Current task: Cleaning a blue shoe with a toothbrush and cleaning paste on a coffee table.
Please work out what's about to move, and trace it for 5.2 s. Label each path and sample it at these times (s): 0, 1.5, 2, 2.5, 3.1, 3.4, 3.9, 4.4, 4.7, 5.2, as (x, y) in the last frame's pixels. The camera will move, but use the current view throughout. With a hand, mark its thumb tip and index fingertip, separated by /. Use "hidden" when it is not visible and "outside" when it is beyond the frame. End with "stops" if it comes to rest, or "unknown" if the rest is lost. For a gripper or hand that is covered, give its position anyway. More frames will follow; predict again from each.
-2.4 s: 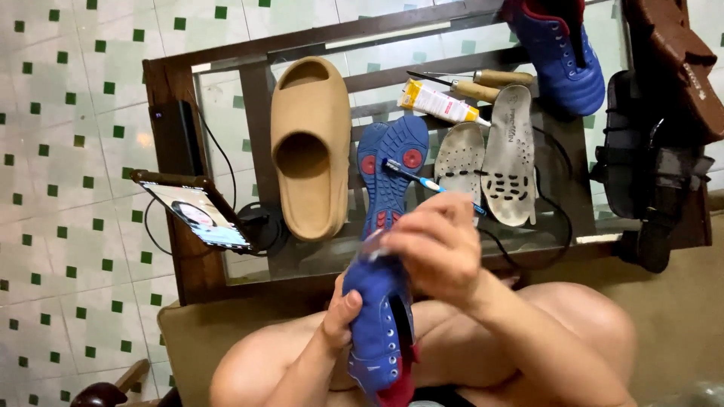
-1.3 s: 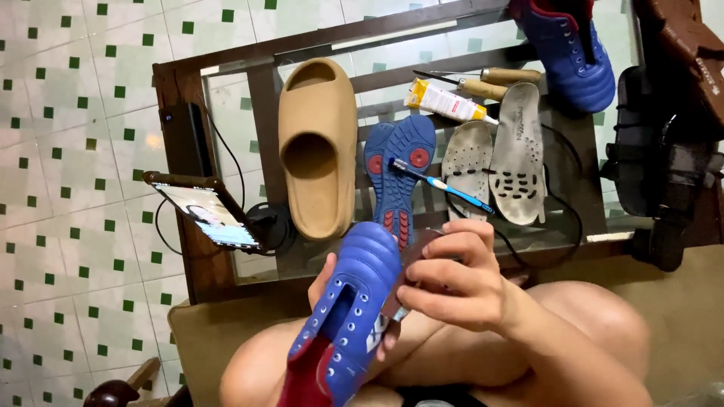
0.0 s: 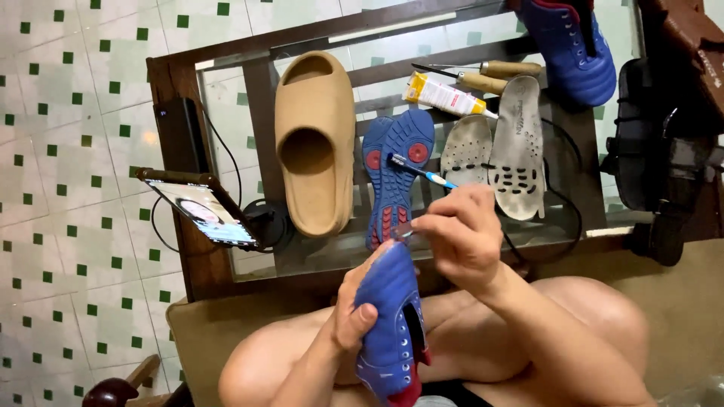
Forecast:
blue shoe with red lining: (390, 322) (385, 309) (386, 298) (388, 303) (376, 304) (374, 303) (383, 299) (387, 302) (387, 302) (383, 295)
brown sandpaper strip: (404, 232) (390, 253) (406, 227) (391, 263) (394, 257) (400, 245) (392, 243) (403, 236) (408, 232) (399, 223)
left hand: (372, 310)/(394, 242) (404, 286)/(370, 216) (399, 298)/(370, 218) (395, 310)/(382, 227) (371, 311)/(373, 229) (366, 312)/(369, 224) (384, 301)/(372, 221) (397, 278)/(367, 209) (393, 275)/(357, 209) (389, 274)/(359, 209)
right hand: (426, 215)/(417, 223) (391, 261)/(389, 263) (419, 211)/(413, 214) (405, 258)/(395, 260) (410, 244)/(398, 243) (413, 233)/(405, 233) (406, 234)/(400, 234) (390, 259)/(388, 259) (380, 258)/(386, 253) (396, 212)/(397, 215)

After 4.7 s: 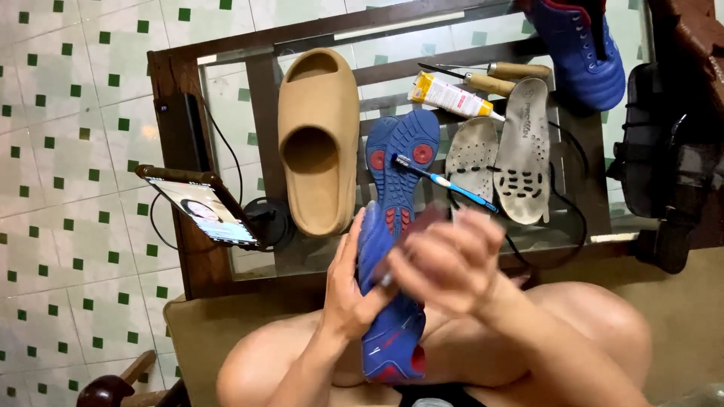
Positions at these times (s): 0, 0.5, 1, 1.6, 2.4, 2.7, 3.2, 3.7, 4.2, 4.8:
blue shoe with red lining: (390, 305) (387, 298) (390, 314) (389, 311) (383, 297) (384, 293) (381, 293) (371, 304) (352, 304) (368, 305)
brown sandpaper strip: (414, 235) (405, 226) (401, 244) (401, 245) (400, 225) (402, 226) (394, 259) (399, 227) (419, 255) (438, 209)
left hand: (398, 278)/(361, 210) (393, 276)/(363, 209) (393, 282)/(368, 211) (395, 278)/(363, 210) (393, 286)/(357, 208) (393, 294)/(360, 211) (397, 305)/(363, 218) (373, 316)/(386, 244) (337, 254)/(394, 285) (343, 277)/(401, 256)
right hand: (385, 261)/(392, 256) (402, 214)/(403, 217) (399, 273)/(380, 270) (381, 272)/(380, 270) (402, 223)/(398, 226) (411, 223)/(399, 225) (402, 256)/(391, 265) (408, 214)/(403, 220) (407, 281)/(404, 295) (428, 205)/(435, 209)

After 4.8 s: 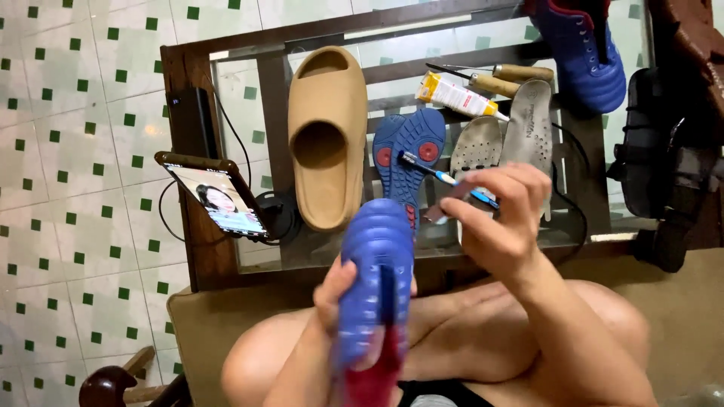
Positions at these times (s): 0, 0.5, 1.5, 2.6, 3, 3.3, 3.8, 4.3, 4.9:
blue shoe with red lining: (377, 296) (388, 287) (372, 298) (395, 280) (392, 285) (393, 282) (434, 271) (446, 264) (452, 265)
brown sandpaper strip: (447, 203) (407, 244) (441, 199) (404, 251) (385, 262) (454, 223) (474, 240) (484, 241) (495, 233)
left hand: (353, 268)/(408, 250) (377, 278)/(372, 219) (347, 261)/(417, 251) (416, 279)/(386, 204) (415, 281)/(377, 205) (405, 298)/(388, 218) (230, 233)/(182, 219) (193, 211)/(189, 189) (166, 254)/(135, 248)
right hand: (437, 199)/(444, 203) (418, 237)/(404, 244) (444, 191)/(438, 197) (411, 248)/(403, 250) (397, 248)/(390, 260) (445, 223)/(446, 224) (470, 222)/(472, 226) (486, 221)/(485, 224) (493, 217)/(498, 220)

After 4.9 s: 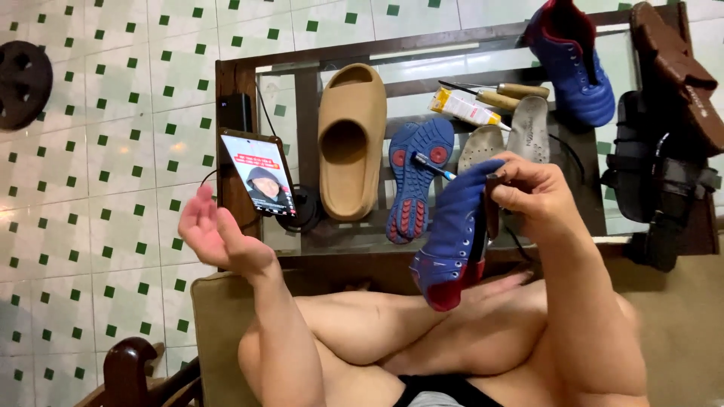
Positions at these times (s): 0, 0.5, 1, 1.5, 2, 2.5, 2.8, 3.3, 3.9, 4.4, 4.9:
blue shoe with red lining: (455, 234) (452, 271) (469, 310) (431, 249) (408, 232) (455, 238) (450, 235) (454, 231) (415, 253) (409, 239) (406, 242)
brown sandpaper strip: (492, 206) (495, 215) (513, 237) (445, 236) (452, 177) (490, 213) (490, 210) (494, 209) (450, 209) (420, 212) (411, 212)
left hand: (217, 209)/(194, 201) (434, 301)/(455, 249) (480, 328)/(482, 281) (461, 257)/(447, 218) (428, 239)/(417, 185) (264, 196)/(235, 190) (262, 191)/(239, 169) (264, 222)/(260, 221) (418, 257)/(435, 231) (427, 250)/(426, 194) (432, 249)/(409, 187)
right hand: (490, 191)/(495, 195) (494, 197)/(496, 199) (528, 221)/(522, 222) (448, 229)/(449, 231) (460, 164)/(466, 166) (488, 197)/(491, 199) (492, 198)/(491, 195) (497, 192)/(497, 189) (448, 203)/(447, 201) (437, 204)/(424, 211) (424, 193)/(415, 213)

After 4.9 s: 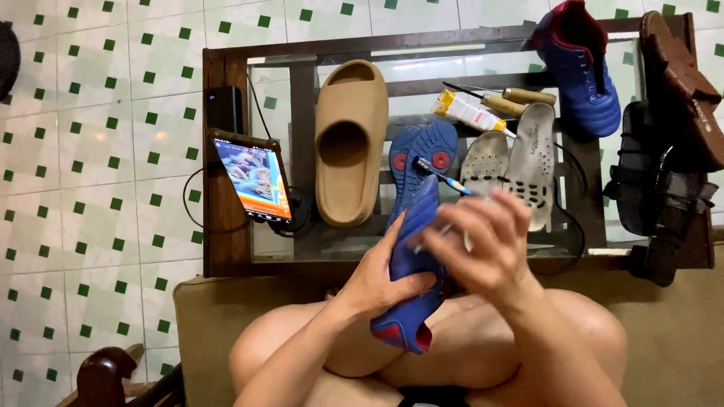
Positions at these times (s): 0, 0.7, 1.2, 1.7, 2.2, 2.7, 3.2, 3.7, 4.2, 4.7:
brown sandpaper strip: (421, 239) (418, 243) (449, 211) (422, 245) (450, 202) (421, 243) (446, 208) (449, 215) (443, 214) (459, 205)
right hand: (436, 218)/(426, 239) (422, 229)/(417, 246) (458, 202)/(452, 212) (429, 231)/(423, 250) (455, 196)/(448, 207) (433, 232)/(421, 242) (456, 196)/(443, 208) (455, 209)/(441, 225) (444, 205)/(438, 218) (457, 209)/(446, 227)

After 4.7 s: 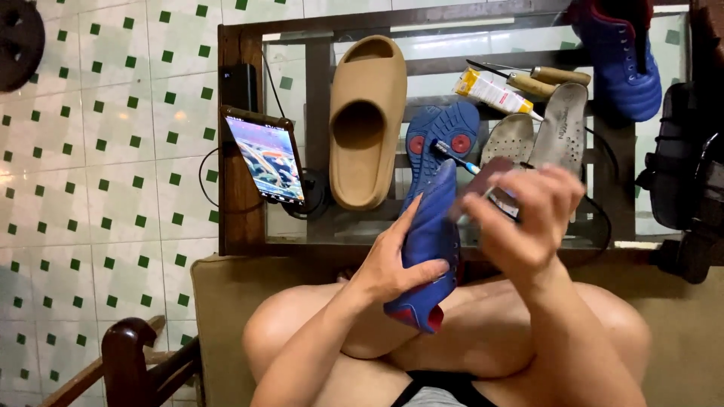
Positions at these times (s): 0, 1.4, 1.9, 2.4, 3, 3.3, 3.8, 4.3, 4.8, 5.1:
blue shoe with red lining: (425, 249) (435, 254) stops
brown sandpaper strip: (477, 188) (476, 190) (476, 166) (481, 186) (496, 166) (490, 165) (482, 191) (488, 176) (499, 174) (500, 172)
left hand: (447, 272)/(423, 195) (448, 283)/(432, 196) (437, 292)/(443, 232) (437, 278)/(459, 218) (437, 289)/(441, 226) (445, 286)/(446, 222) (455, 279)/(457, 194) (442, 292)/(443, 219) (452, 280)/(446, 200) (442, 289)/(442, 218)
right hand: (475, 192)/(462, 211) (487, 191)/(469, 200) (482, 164)/(477, 167) (494, 178)/(478, 185) (502, 156)/(487, 172) (495, 154)/(487, 171) (480, 191)/(471, 197) (491, 168)/(483, 178) (495, 174)/(489, 184) (497, 170)/(487, 178)

